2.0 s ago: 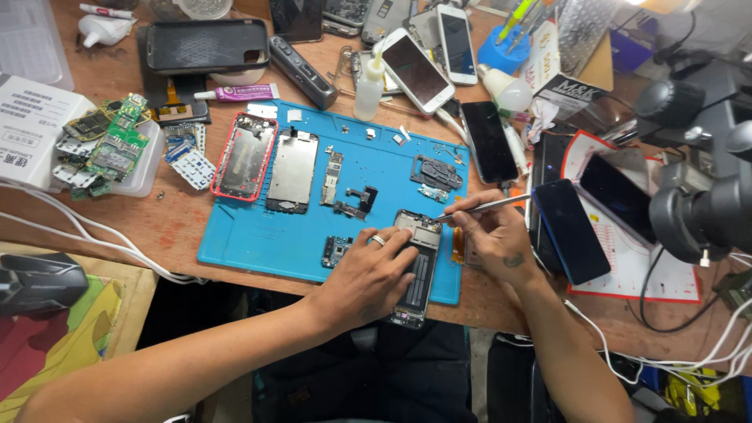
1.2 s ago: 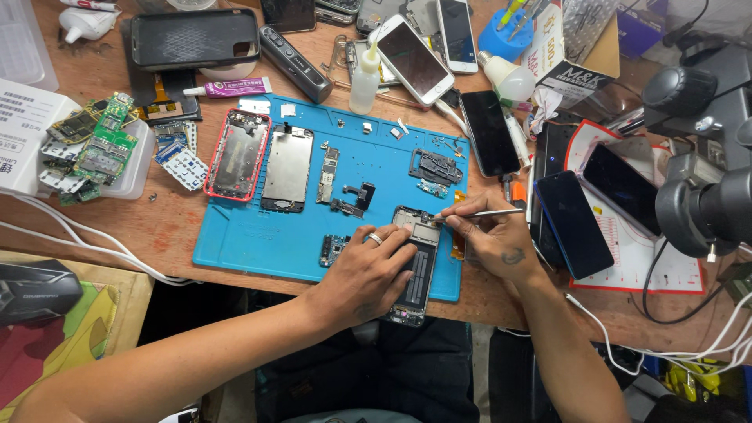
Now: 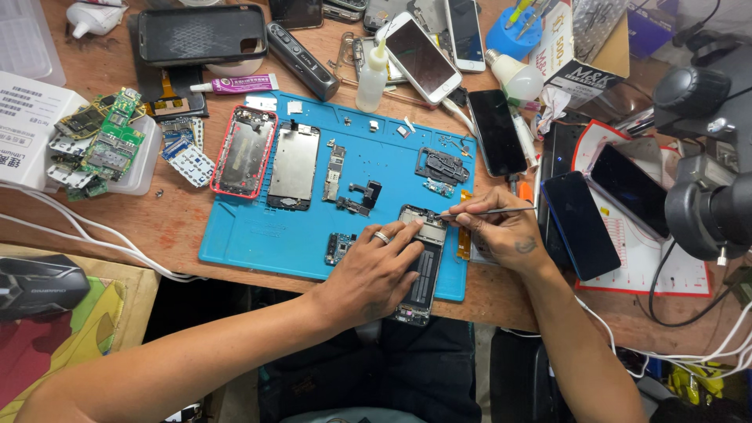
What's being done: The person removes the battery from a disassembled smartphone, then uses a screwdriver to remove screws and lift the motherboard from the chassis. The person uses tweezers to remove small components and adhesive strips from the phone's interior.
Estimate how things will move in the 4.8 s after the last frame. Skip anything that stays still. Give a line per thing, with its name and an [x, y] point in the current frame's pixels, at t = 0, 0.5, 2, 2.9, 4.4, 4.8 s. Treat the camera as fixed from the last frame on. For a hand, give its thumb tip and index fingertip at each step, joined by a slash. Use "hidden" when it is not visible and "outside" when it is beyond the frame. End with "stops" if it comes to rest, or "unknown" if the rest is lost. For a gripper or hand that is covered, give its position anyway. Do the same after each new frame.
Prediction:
metal tweezers: [489, 211] [484, 214] [448, 227] [463, 245] [467, 252] [466, 256]
right hand: [463, 216]/[470, 214] [464, 219]/[470, 215] [432, 233]/[430, 211] [424, 255]/[422, 232] stops

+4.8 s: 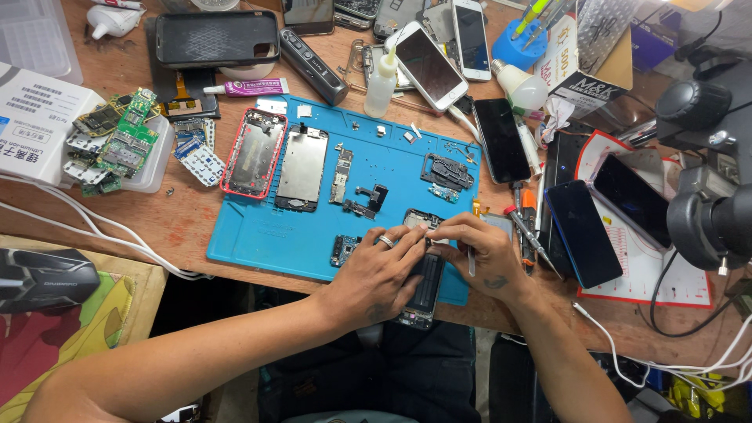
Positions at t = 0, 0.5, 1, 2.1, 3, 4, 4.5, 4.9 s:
metal tweezers: [471, 258] [471, 263] [499, 239] [484, 199] [450, 207] [496, 196] [506, 216] [499, 246]
small dark phone component: [428, 242] [430, 243] [463, 212] [456, 184] [429, 195] stops
right hand: [433, 254]/[431, 236] [432, 257]/[435, 239] [461, 220]/[469, 204] [459, 193]/[462, 177] [433, 206]/[431, 189] [484, 195]/[474, 185] [489, 213]/[487, 201] [476, 244]/[479, 234]

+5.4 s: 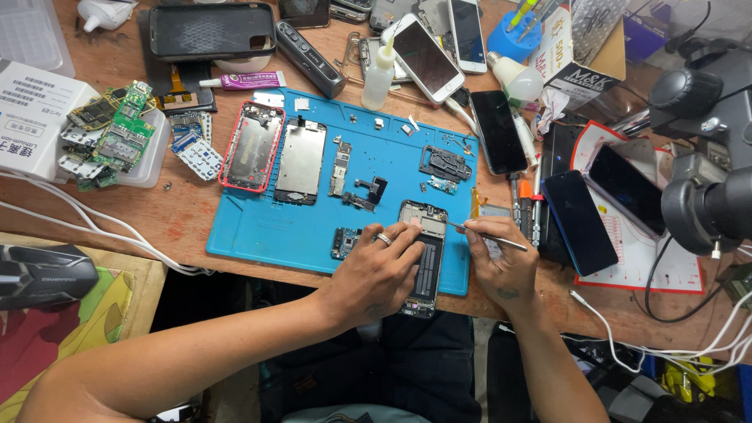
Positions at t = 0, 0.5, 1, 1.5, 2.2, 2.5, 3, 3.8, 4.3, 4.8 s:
metal tweezers: [490, 237] [479, 263] [484, 253] [493, 242] [491, 233] [492, 229] [451, 216] [444, 199] stops
right hand: [466, 233]/[468, 224] [458, 248]/[459, 239] [461, 244]/[464, 231] [472, 238]/[470, 225] [471, 228]/[469, 216] [473, 226]/[472, 214] [444, 227]/[442, 212] [445, 201]/[436, 193] [445, 197]/[442, 186] [441, 199]/[438, 190]

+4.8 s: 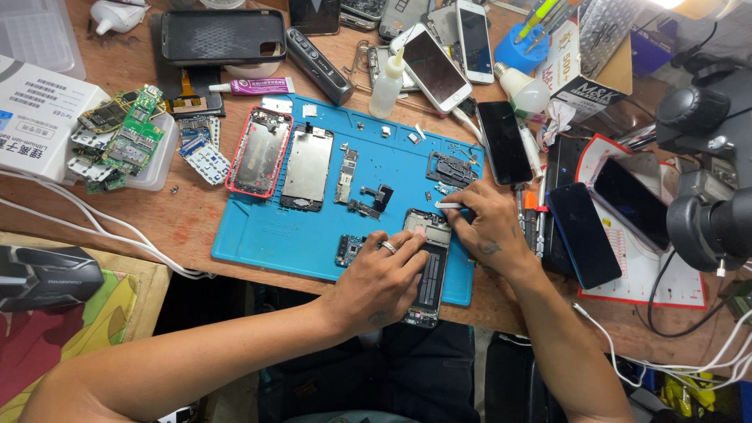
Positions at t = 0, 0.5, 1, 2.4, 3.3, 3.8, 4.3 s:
metal tweezers: [452, 206] [471, 196] [515, 193] [497, 318] [468, 310] [473, 304] [468, 308]
left hand: [412, 280]/[417, 255] [413, 278]/[419, 254] [415, 271]/[425, 256] [391, 318]/[413, 276] stops
right hand: [446, 209]/[443, 200] [457, 197]/[461, 188] [498, 186]/[484, 189] [472, 317]/[472, 311] [445, 312]/[444, 303] stops

